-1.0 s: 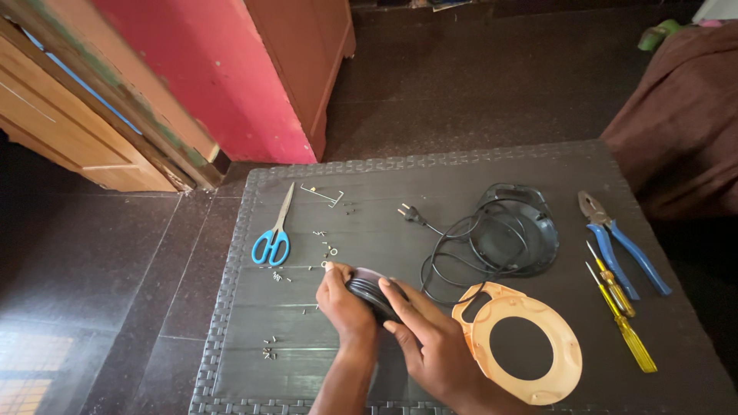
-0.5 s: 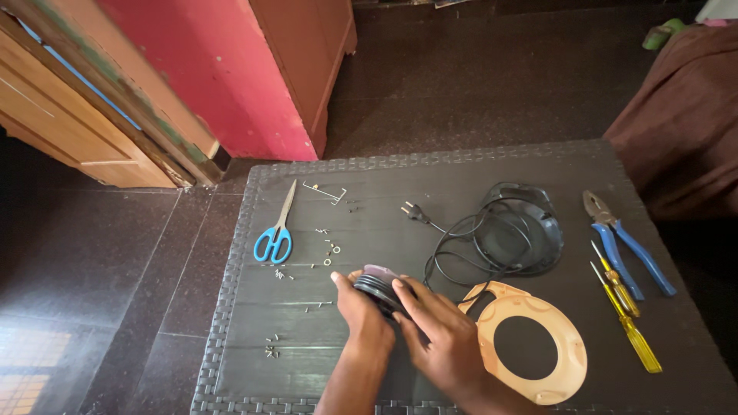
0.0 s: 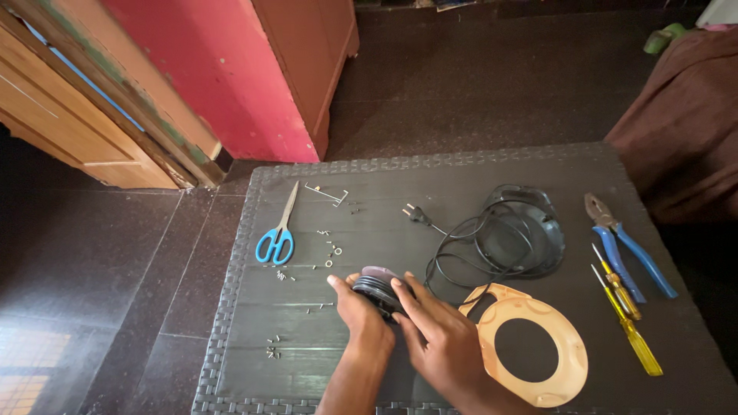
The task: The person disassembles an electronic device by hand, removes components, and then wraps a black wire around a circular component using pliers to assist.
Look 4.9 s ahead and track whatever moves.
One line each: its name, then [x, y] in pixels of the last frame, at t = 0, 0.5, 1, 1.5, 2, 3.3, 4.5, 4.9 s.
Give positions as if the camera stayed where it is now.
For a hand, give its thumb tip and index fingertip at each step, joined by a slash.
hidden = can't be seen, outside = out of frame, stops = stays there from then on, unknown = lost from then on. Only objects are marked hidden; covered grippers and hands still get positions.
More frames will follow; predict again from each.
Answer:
black round base with white connector: [375, 301] [383, 301] [400, 311] [370, 305] [374, 307] [375, 320] [385, 308] [360, 303]
purple-brown plastic cup: [378, 277] [380, 273] [390, 280] [377, 281] [377, 282] [396, 310] [405, 297] [425, 278]
black ridged ring: [376, 288] [381, 285] [377, 289] [374, 294] [375, 295] [382, 316] [392, 303] [406, 282]
left hand: [331, 281]/[363, 275] [327, 274]/[357, 276] [370, 268]/[380, 271] [342, 274]/[364, 273] [333, 278]/[374, 272] [361, 273]/[397, 290] [372, 267]/[415, 282] [348, 277]/[378, 268]
right hand: [398, 318]/[398, 280] [403, 308]/[401, 274] [405, 313]/[400, 279] [390, 325]/[388, 285] [392, 329]/[386, 286] [405, 346]/[386, 282] [402, 322]/[395, 263] [422, 321]/[424, 240]

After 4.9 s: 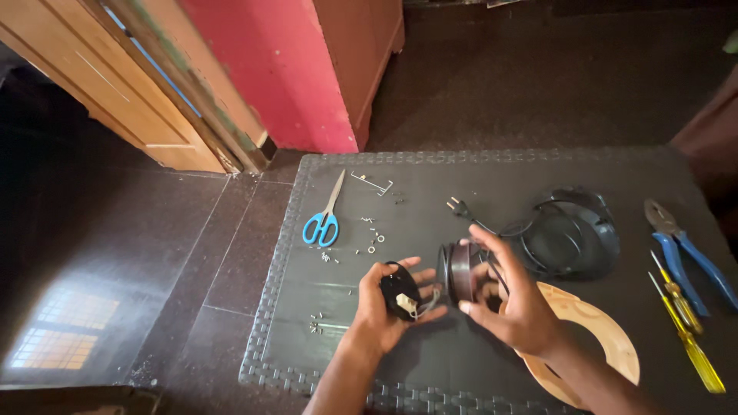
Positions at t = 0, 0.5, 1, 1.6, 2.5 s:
black round base with white connector: [399, 292] [405, 317] [394, 294] [415, 282] [435, 270]
purple-brown plastic cup: [467, 272] [447, 317] [428, 317] [443, 298] [513, 229]
black ridged ring: [447, 274] [439, 316] [418, 313] [433, 297] [459, 297]
left hand: [390, 265]/[418, 259] [416, 307]/[420, 290] [392, 302]/[400, 280] [417, 292]/[426, 268] [446, 276]/[444, 260]
right hand: [462, 314]/[468, 236] [477, 344]/[459, 266] [479, 298]/[467, 325] [453, 309]/[450, 309] [534, 239]/[523, 253]

